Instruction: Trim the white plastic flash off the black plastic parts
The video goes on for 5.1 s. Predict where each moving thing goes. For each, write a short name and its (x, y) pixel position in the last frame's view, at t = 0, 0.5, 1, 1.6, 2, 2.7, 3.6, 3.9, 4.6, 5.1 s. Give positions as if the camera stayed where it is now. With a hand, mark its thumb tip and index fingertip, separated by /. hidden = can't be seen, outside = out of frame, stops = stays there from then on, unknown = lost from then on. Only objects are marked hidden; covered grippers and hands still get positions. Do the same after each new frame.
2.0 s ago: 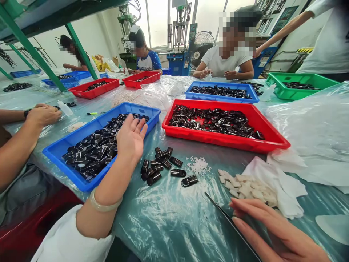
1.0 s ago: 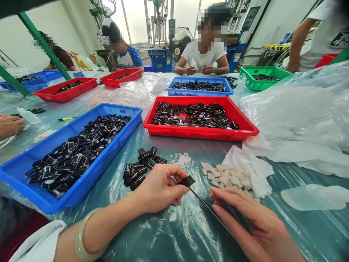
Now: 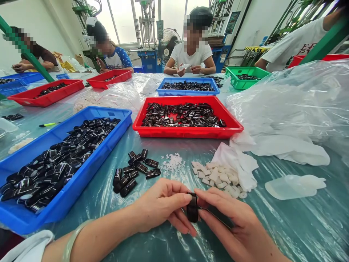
metal tweezers: (210, 215) (213, 221) stops
translucent squeeze bottle: (293, 187) (293, 187) (288, 185) (216, 191) (214, 197) (218, 202) (217, 207) (216, 207) (217, 206) (220, 209)
black plastic part: (192, 207) (189, 206) (193, 212) (195, 219) (197, 221) (196, 221) (197, 226) (197, 227) (199, 230) (198, 232)
left hand: (199, 196)/(195, 206) (199, 201)/(193, 205) (204, 224)/(201, 220) (201, 232)/(202, 234) (202, 231)/(200, 238) (201, 231)/(202, 239) (202, 240)/(201, 242) (204, 239)/(198, 244) (204, 244)/(199, 248) (205, 245)/(202, 250)

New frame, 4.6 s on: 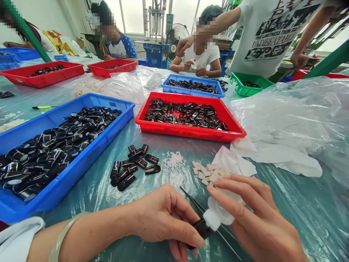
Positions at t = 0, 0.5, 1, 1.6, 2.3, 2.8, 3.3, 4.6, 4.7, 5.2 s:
translucent squeeze bottle: (224, 208) (226, 212) (227, 211) (225, 207) (252, 181) (293, 191) stops
black plastic part: (201, 231) (201, 232) (200, 230) (199, 226) (192, 201) (190, 211) (192, 212) (190, 217) stops
left hand: (206, 245)/(200, 248) (208, 246)/(203, 251) (208, 244)/(206, 245) (206, 241)/(207, 241) (206, 217)/(198, 206) (194, 224)/(199, 215) (199, 228)/(197, 220) (197, 233)/(203, 224) (196, 233)/(203, 226) (194, 231)/(199, 227)
right hand: (234, 197)/(212, 194) (237, 199)/(213, 198) (236, 203)/(213, 196) (235, 194)/(214, 191) (232, 182)/(238, 163) (271, 184)/(272, 181) (279, 198)/(283, 189) (211, 187)/(203, 188) (211, 188)/(204, 189) (212, 189)/(203, 192)

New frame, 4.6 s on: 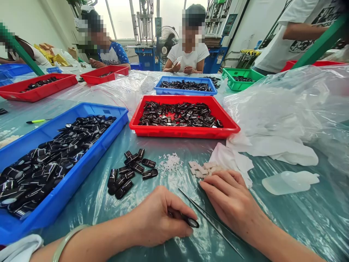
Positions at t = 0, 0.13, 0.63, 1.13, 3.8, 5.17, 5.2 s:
left hand: (196, 236)/(202, 225) (195, 236)/(202, 227) (193, 234)/(198, 229) (192, 230)/(199, 228) (192, 229)/(202, 234) (191, 232)/(197, 235) (191, 232)/(197, 235)
right hand: (207, 186)/(200, 188) (207, 187)/(201, 190) (208, 189)/(200, 192) (210, 191)/(201, 193) (204, 228)/(191, 226) (177, 169)/(179, 175) (177, 169)/(179, 176)

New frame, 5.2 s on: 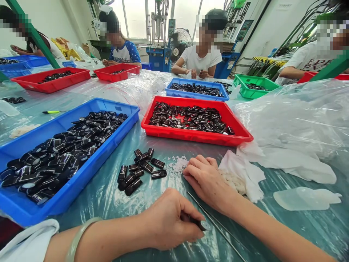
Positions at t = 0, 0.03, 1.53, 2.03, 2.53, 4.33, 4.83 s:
left hand: (201, 237)/(206, 241) (201, 237)/(207, 241) (202, 237)/(213, 239) (203, 236)/(211, 239) (202, 235)/(213, 241) (99, 115)/(103, 111) (155, 178)/(163, 177)

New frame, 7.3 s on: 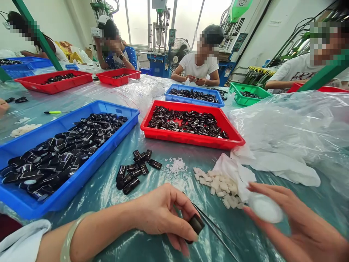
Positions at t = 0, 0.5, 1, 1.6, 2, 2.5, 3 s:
translucent squeeze bottle: hidden (223, 210) (220, 213) (224, 221) (222, 219) (218, 214) (223, 221)
black plastic part: (195, 227) (195, 230) (195, 233) stops
left hand: (201, 243)/(199, 230) (202, 245)/(197, 237) (200, 250)/(200, 242) (200, 249)/(201, 242) (199, 250)/(200, 241) (203, 253)/(199, 245) (201, 251)/(201, 243)

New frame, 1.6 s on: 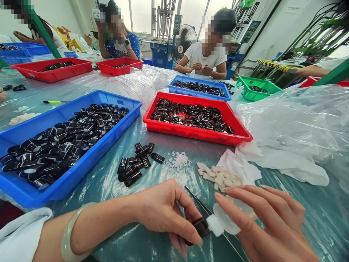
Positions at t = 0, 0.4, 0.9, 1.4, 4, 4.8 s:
translucent squeeze bottle: (230, 217) (229, 216) (225, 211) (230, 218) (300, 205) (300, 205)
black plastic part: (198, 229) (198, 230) (199, 231) (199, 231) (195, 207) (195, 213)
left hand: (206, 245)/(206, 237) (204, 246)/(204, 237) (209, 249)/(204, 240) (206, 248)/(205, 238) (207, 215)/(200, 210) (200, 226)/(202, 218)
right hand: (243, 212)/(215, 200) (241, 233)/(215, 200) (239, 227)/(213, 199) (239, 216)/(215, 203) (274, 211)/(263, 207) (215, 202)/(214, 206)

